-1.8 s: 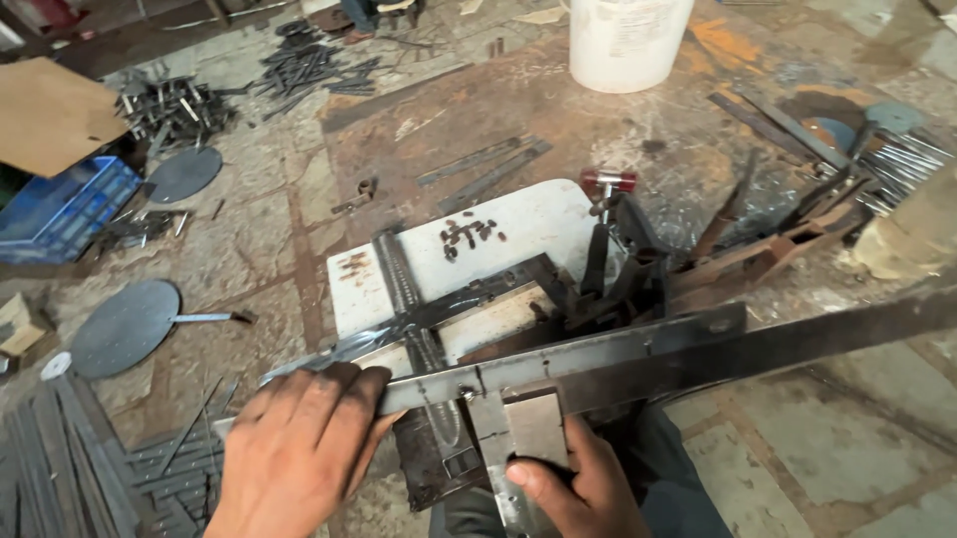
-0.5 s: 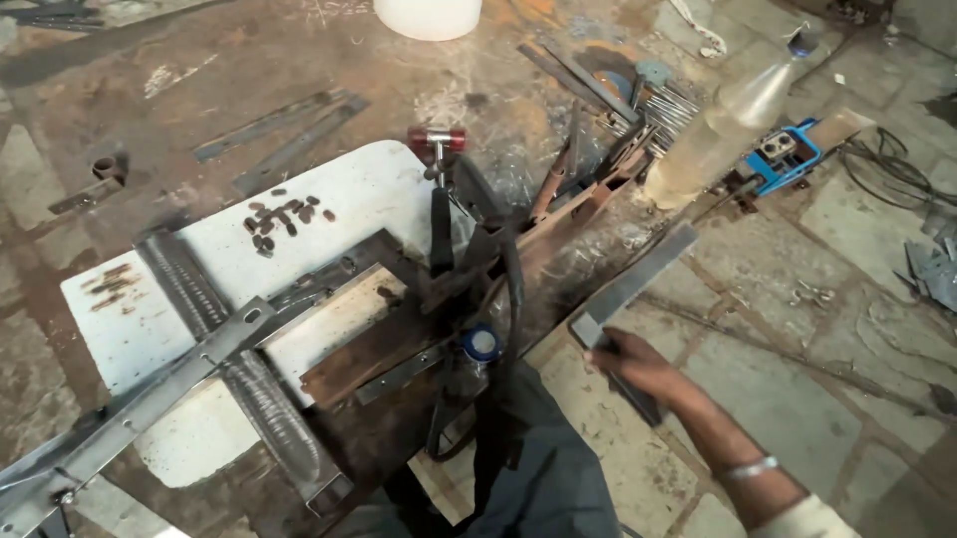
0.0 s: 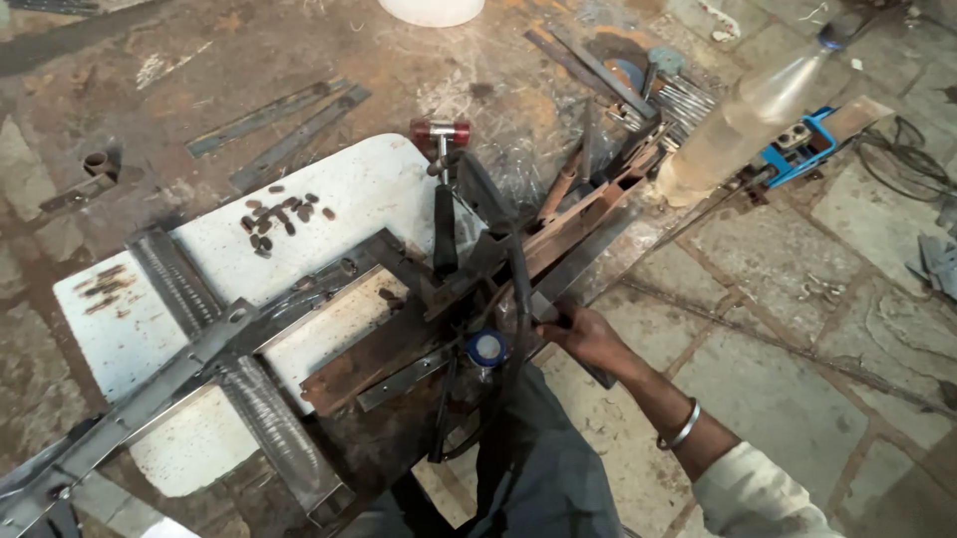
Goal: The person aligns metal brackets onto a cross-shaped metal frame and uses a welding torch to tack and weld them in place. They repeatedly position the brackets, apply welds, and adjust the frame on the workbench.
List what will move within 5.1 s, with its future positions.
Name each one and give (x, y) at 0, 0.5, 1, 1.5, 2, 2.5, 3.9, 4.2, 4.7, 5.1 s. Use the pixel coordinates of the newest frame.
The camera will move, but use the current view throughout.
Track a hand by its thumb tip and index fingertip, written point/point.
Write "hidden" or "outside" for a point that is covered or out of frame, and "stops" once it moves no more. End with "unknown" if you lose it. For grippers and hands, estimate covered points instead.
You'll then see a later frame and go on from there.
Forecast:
steel try square: (556, 321) (552, 300) (545, 309) (576, 345) stops
T-shaped flat metal bracket: hidden (114, 434) (162, 417) (219, 385) (226, 392) (233, 395) (237, 391) stops
right hand: (540, 328)/(549, 319) (541, 329)/(549, 318) (555, 324)/(568, 315) (631, 355)/(642, 342) (383, 486)/(386, 451) (325, 501)/(332, 460) (316, 504)/(331, 461) (320, 503)/(335, 461) (310, 489)/(318, 450) (294, 367)/(281, 348)

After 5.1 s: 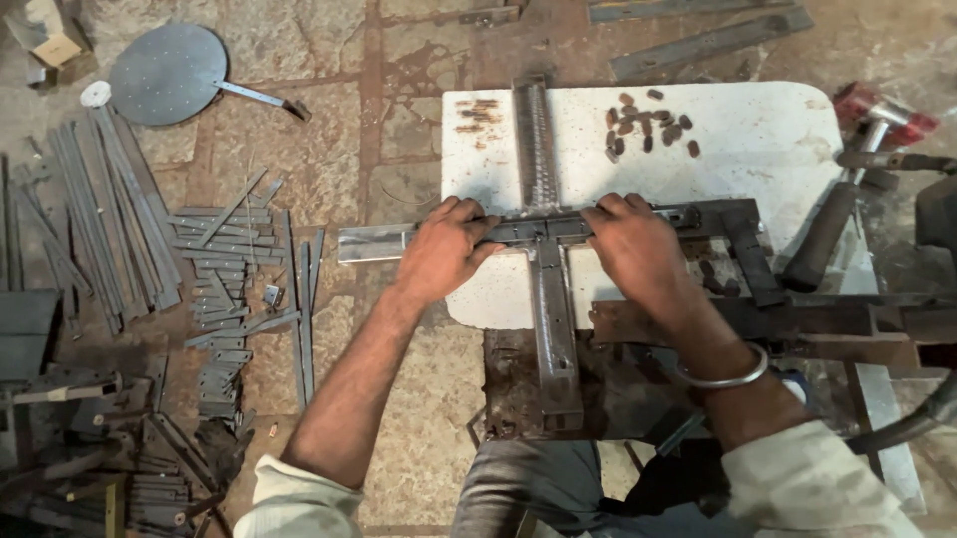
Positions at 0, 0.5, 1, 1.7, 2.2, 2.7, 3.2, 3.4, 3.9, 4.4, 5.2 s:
T-shaped flat metal bracket: (544, 230) (543, 231) (540, 231) (546, 229) (561, 228) (577, 237) (569, 229) (570, 229) (574, 217) stops
left hand: (500, 251)/(495, 222) (498, 250)/(495, 223) (495, 247)/(492, 222) (479, 247)/(472, 218) (481, 247)/(481, 220) (484, 253)/(477, 227) (487, 247)/(481, 222) (489, 242)/(484, 219) (526, 313)/(525, 282) (540, 360)/(554, 318) (620, 510)/(640, 486)
right hand: (591, 237)/(590, 211) (584, 239)/(577, 217) (578, 240)/(572, 219) (592, 257)/(581, 226) (647, 317)/(658, 285) (673, 373)/(692, 338) (640, 426)/(654, 389) (656, 440)/(674, 406) (683, 430)/(699, 398) (690, 443)/(707, 412) (727, 425)/(737, 397)

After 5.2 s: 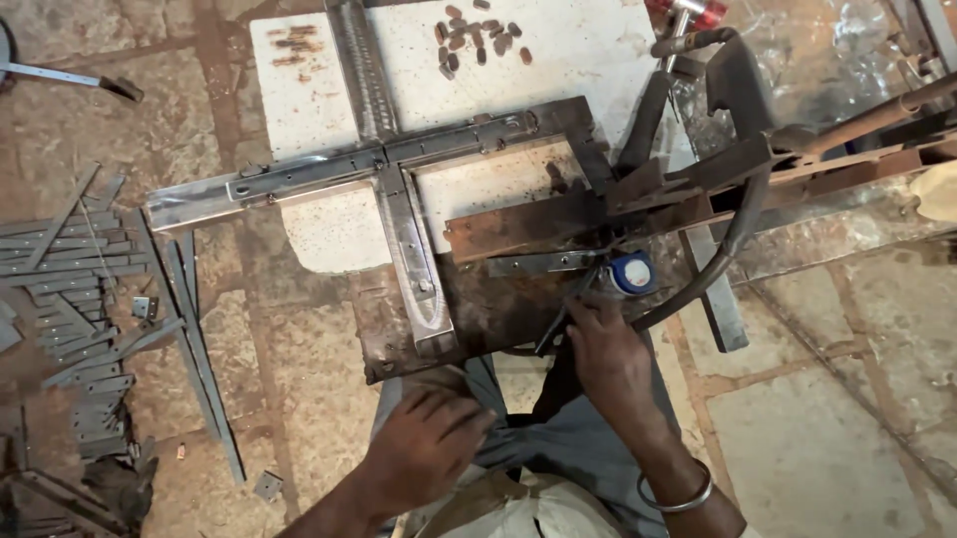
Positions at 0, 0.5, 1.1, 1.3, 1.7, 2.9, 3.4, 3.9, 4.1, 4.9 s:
small dark metal slug: hidden (526, 166) (534, 138) (529, 150) (379, 171) (384, 254) (388, 258) (398, 260) (403, 261) (406, 268)
left hand: (476, 436)/(487, 408) (472, 227)/(470, 196) (508, 168)/(515, 163) (507, 177)/(508, 171) (387, 182)/(384, 164) (384, 254)/(389, 257) (384, 258)/(388, 262) (395, 262)/(397, 269) (400, 264)/(401, 270) (402, 276)/(403, 270)
right hand: (570, 328)/(572, 300) (547, 318)/(546, 287) (554, 358)/(557, 326) (556, 359)/(563, 327) (553, 352)/(560, 322) (518, 367)/(522, 335) (522, 369)/(525, 336) stops

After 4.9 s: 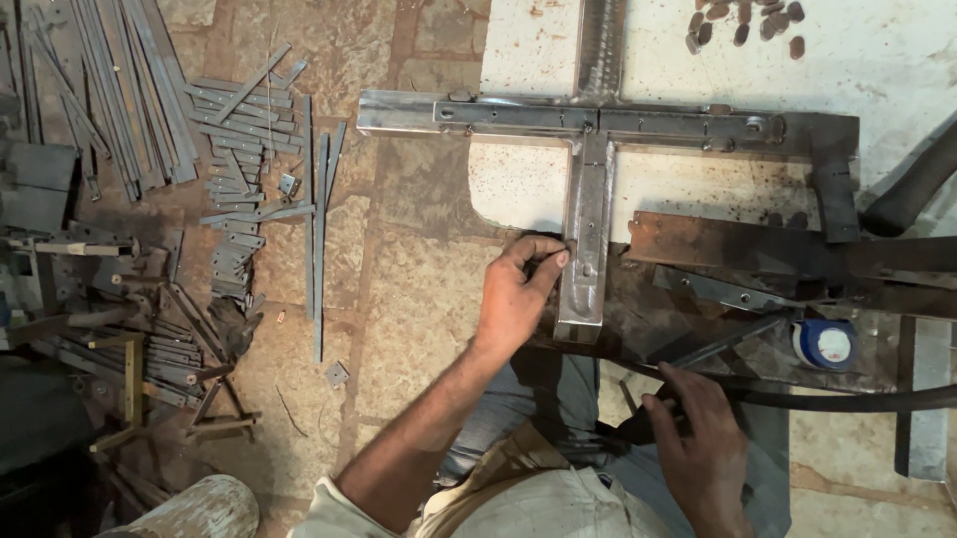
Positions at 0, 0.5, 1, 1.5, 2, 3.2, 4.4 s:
short flat metal strip with holes: (724, 291) (724, 291) (724, 291) (724, 291) (724, 291) (724, 291) (743, 267)
left hand: (562, 257)/(563, 250) (559, 254)/(564, 252) (561, 255)/(565, 255) (557, 249)/(562, 250) (503, 208)/(497, 201) (549, 299)/(545, 288) (694, 272)/(695, 252)
right hand: (649, 398)/(666, 369) (648, 398)/(665, 369) (646, 401)/(663, 372) (673, 422)/(693, 393) outside outside outside

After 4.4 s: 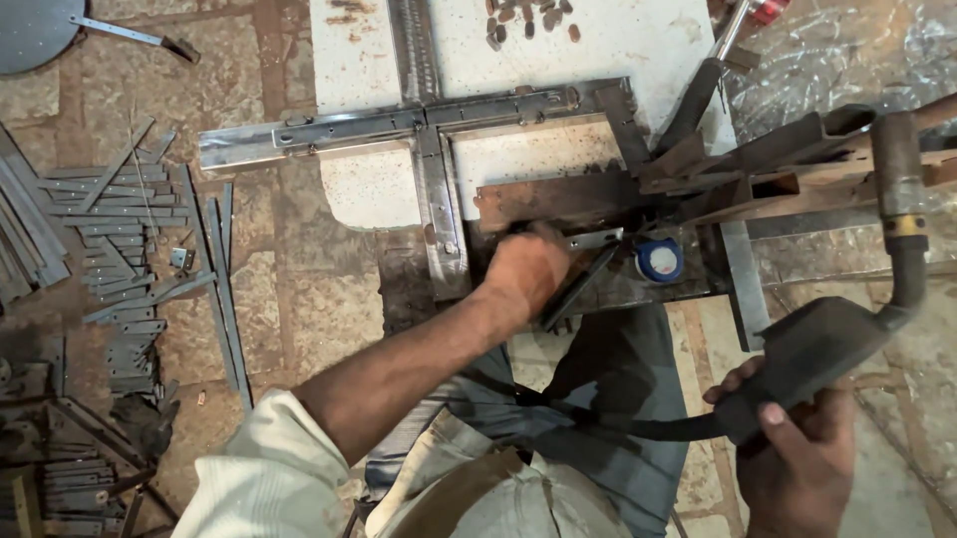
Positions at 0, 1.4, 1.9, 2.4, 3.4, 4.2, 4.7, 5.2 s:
welding torch with black hose: (815, 351) (783, 403) (624, 316) (683, 359) (710, 390) (550, 380) (555, 384) (546, 381)
short flat metal strip with holes: (576, 244) (436, 297) (383, 189) (421, 185) (446, 185) (448, 183) (453, 188) (457, 188)
left hand: (541, 257)/(539, 239) (458, 315)/(466, 295) (393, 209)/(396, 187) (424, 212)/(423, 196) (440, 215)/(437, 206) (431, 221)/(436, 205) (435, 225)/(437, 208) (438, 224)/(439, 207)
right hand: (770, 410)/(794, 363) (747, 422)/(740, 383) (585, 348)/(602, 296) (632, 388)/(659, 333) (700, 433)/(699, 390) (556, 415)/(585, 376) (558, 410)/(589, 371) (543, 402)/(577, 375)

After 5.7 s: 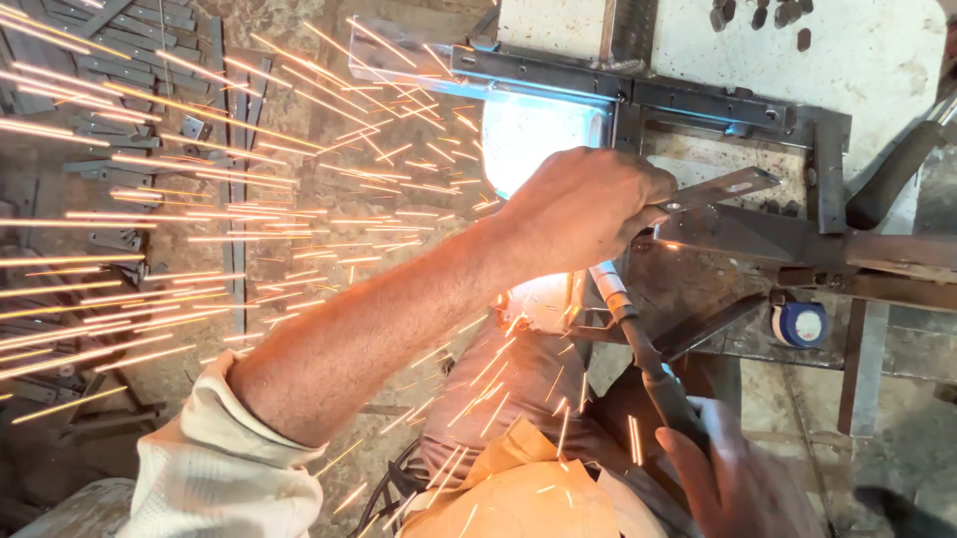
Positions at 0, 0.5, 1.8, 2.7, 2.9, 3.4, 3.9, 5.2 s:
welding torch with black hose: (676, 411) (695, 380) (680, 408) (662, 416) (663, 417) (659, 432) (797, 383) (749, 274)
short flat metal strip with holes: (707, 193) (701, 194) (702, 193) (702, 193) (704, 192) (694, 191) (650, 175) (755, 421)
left hand: (660, 220)/(655, 203) (651, 221)/(640, 210) (653, 225)/(646, 207) (653, 223)/(646, 210) (655, 224)/(649, 209) (653, 223)/(653, 204) (634, 212)/(634, 188) (700, 402)/(689, 396)
right hand: (667, 430)/(689, 403) (703, 412)/(700, 409) (676, 459)/(698, 412) (665, 444)/(676, 412) (663, 454)/(676, 414) (669, 475)/(686, 427) (803, 447)/(790, 426) (755, 285)/(794, 329)

